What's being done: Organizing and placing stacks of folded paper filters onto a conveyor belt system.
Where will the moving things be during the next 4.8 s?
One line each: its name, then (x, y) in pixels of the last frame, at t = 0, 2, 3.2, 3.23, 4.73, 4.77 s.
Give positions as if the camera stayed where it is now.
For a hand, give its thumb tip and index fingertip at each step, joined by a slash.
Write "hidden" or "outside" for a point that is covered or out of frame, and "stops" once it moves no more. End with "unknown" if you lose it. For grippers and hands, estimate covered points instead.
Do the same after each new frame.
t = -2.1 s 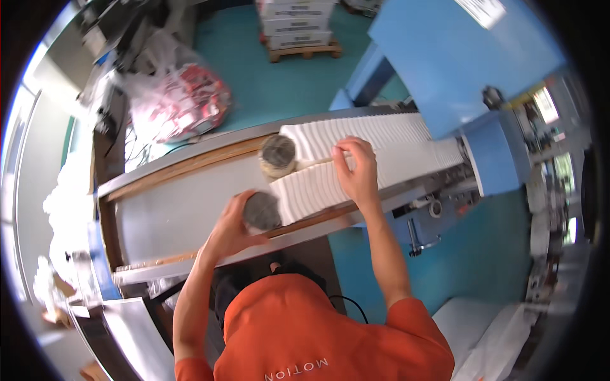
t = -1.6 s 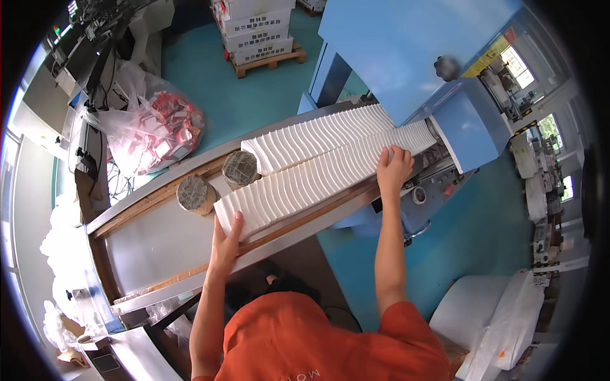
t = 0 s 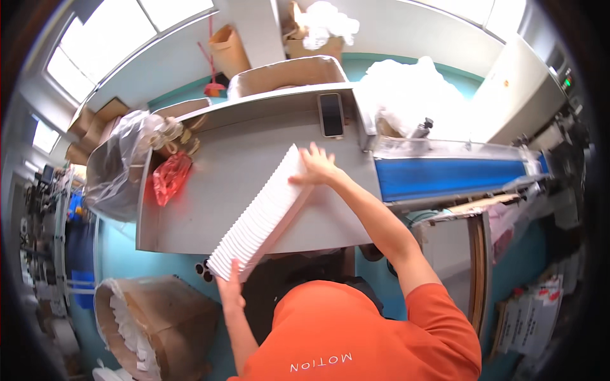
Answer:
long row of folded white paper filters: (262, 215) (284, 162) (301, 210) stops
left hand: (237, 258)/(225, 253) (275, 204)/(278, 200) (243, 176)/(221, 184) (236, 186)/(215, 198) (228, 204)/(206, 203) (228, 203)/(206, 202)
right hand: (290, 177)/(301, 151) (316, 229)/(339, 217) (364, 197)/(373, 196) (365, 191)/(372, 194) (377, 199)/(370, 199) (378, 199)/(370, 199)

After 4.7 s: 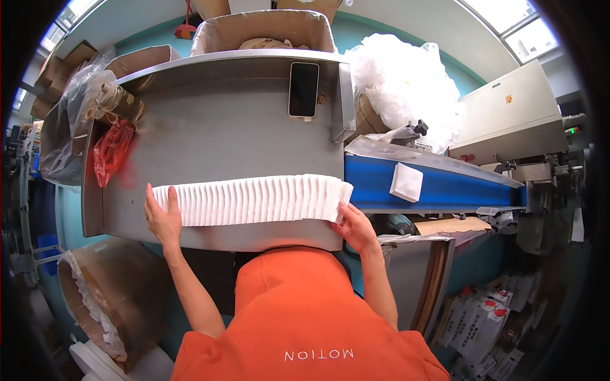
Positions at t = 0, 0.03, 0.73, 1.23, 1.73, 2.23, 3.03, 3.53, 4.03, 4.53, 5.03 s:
long row of folded white paper filters: (250, 200) (250, 200) (253, 197) (255, 196) (256, 196) (256, 196) (258, 194) (258, 195) (262, 194) (264, 194) (270, 192)
small stack of white filters: (342, 200) (342, 200) (482, 183) (482, 183) (482, 183) (482, 183) (482, 183) hidden hidden hidden hidden
small stack of white filters: hidden hidden (359, 181) (505, 188) (505, 188) (505, 188) (505, 188) (505, 188) hidden hidden hidden
small stack of white filters: hidden hidden hidden (370, 166) (493, 186) (493, 186) (493, 186) (493, 186) (493, 186) hidden hidden
small stack of white filters: hidden hidden hidden hidden (364, 175) (494, 185) (494, 185) (494, 185) (494, 185) hidden hidden
small stack of white filters: hidden hidden hidden hidden hidden (347, 195) (426, 179) (426, 179) (426, 179) (426, 179) hidden
small stack of white filters: hidden hidden hidden hidden hidden hidden (341, 193) (514, 187) stops
small stack of white filters: hidden hidden hidden hidden hidden hidden hidden (344, 197) (497, 186) stops
small stack of white filters: hidden hidden hidden hidden hidden hidden hidden hidden (351, 186) (484, 186) (484, 186)
small stack of white filters: hidden hidden hidden hidden hidden hidden hidden hidden hidden (357, 185) (451, 176)
right hand: (340, 204)/(332, 199) (340, 204)/(332, 199) (359, 192)/(351, 190) (350, 187)/(342, 188) (365, 185)/(356, 185) (348, 200)/(343, 197) (333, 197)/(327, 195) (340, 198)/(334, 197) (351, 194)/(343, 195) (343, 196)/(338, 191) (325, 187)/(327, 185)

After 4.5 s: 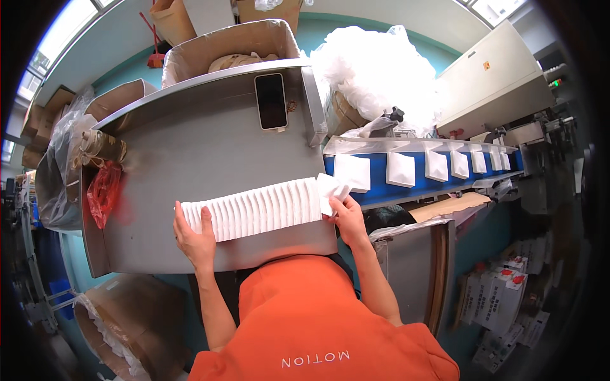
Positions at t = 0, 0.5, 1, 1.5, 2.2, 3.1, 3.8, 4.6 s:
long row of folded white paper filters: (253, 211) (257, 207) (264, 205) (265, 206) (266, 205) (265, 206) (249, 202) (250, 209)
small stack of white filters: (332, 190) (423, 165) (423, 165) (423, 165) (423, 165) (423, 165) hidden hidden
small stack of white filters: hidden hidden hidden hidden (344, 172) (344, 172) (453, 179) (326, 193)
left hand: (205, 210)/(176, 202) (216, 209)/(184, 197) (220, 209)/(188, 195) (227, 207)/(193, 191) (231, 205)/(197, 190) (235, 207)/(196, 191) (316, 186)/(315, 179) (315, 194)/(315, 173)
right hand: (331, 199)/(327, 194) (310, 193)/(314, 191) (318, 191)/(317, 193) (316, 192)/(316, 192) (318, 188)/(316, 190) (322, 200)/(311, 202) (452, 185)/(457, 193) (325, 189)/(325, 182)

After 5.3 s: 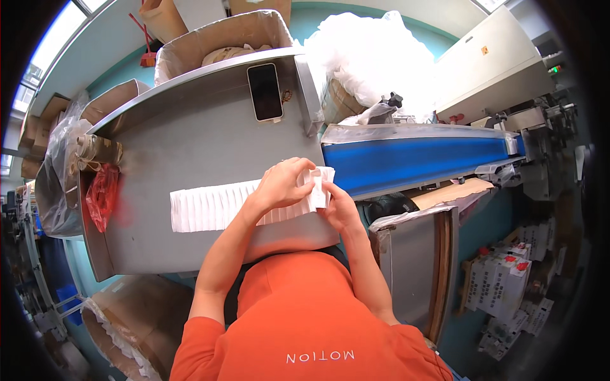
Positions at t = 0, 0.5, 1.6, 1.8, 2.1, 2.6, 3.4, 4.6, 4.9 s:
long row of folded white paper filters: (246, 204) (247, 201) (248, 196) (269, 188) (261, 185) (262, 183) (273, 190) (262, 199) (266, 199)
small stack of white filters: (320, 187) (379, 156) (379, 156) hidden hidden hidden hidden hidden hidden
left hand: (311, 184)/(312, 166) (282, 171)/(273, 147) (179, 195)/(191, 205) (197, 182)/(206, 182) (193, 177)/(196, 171) (217, 180)/(196, 174) (236, 190)/(208, 178) (263, 211)/(219, 187) (270, 214)/(226, 187)
right hand: (324, 179)/(316, 176) (321, 174)/(318, 170) (315, 191)/(309, 187) (346, 172)/(337, 166) (323, 168)/(320, 167) (316, 179)/(317, 172) (324, 179)/(319, 182) (307, 192)/(301, 191) (325, 185)/(319, 186)

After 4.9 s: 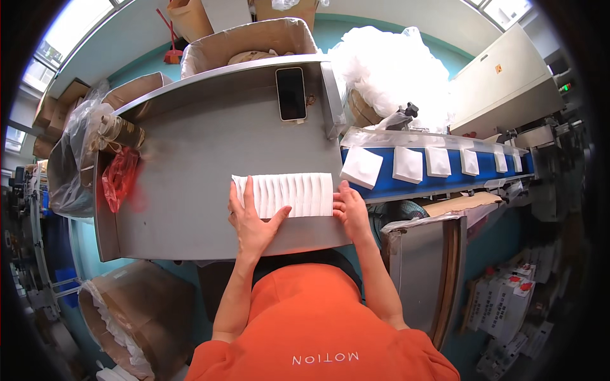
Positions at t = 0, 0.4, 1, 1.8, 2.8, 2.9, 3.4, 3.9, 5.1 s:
long row of folded white paper filters: (284, 194) (286, 195) (290, 195) (286, 193) (297, 193) (295, 192) (299, 192) (305, 194) (297, 187)
small stack of white filters: hidden (342, 187) (491, 160) (491, 160) (491, 160) (491, 160) hidden hidden hidden
right hand: (341, 186)/(335, 188) (340, 192)/(335, 190) (340, 188)/(334, 190) (326, 195)/(319, 194) (320, 191)/(319, 191) (320, 195)/(315, 195) (326, 198)/(320, 198) (318, 195)/(319, 194) (317, 196)/(316, 189)

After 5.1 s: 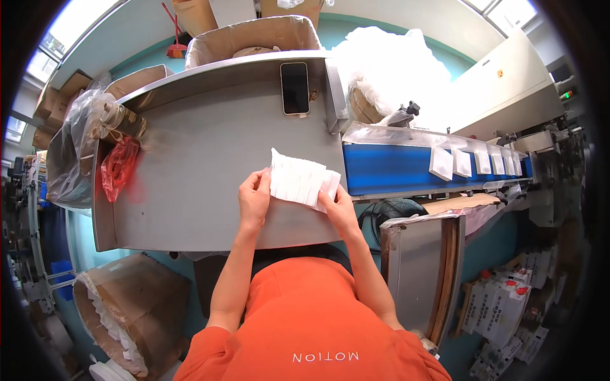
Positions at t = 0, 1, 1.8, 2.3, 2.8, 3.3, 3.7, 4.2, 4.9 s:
long row of folded white paper filters: (298, 180) (309, 187) (322, 189) (313, 186) (320, 193) (311, 191) (359, 168) (391, 162) (391, 162)
small stack of white filters: hidden hidden hidden (354, 169) (458, 162) (458, 162) (458, 162) (458, 162) hidden
left hand: (264, 171)/(269, 171) (320, 199)/(288, 172) (329, 205)/(310, 178) (320, 198)/(307, 178) (324, 205)/(309, 183) (308, 201)/(304, 173) (291, 234)/(293, 224) (225, 277)/(235, 268) (271, 293)/(267, 286)
right hand: (319, 190)/(318, 183) (332, 193)/(328, 194) (328, 186)/(330, 184) (362, 178)/(355, 180) (332, 202)/(328, 199) (317, 202)/(329, 166) (371, 175)/(388, 164) (301, 288)/(305, 282) (306, 324)/(311, 322)

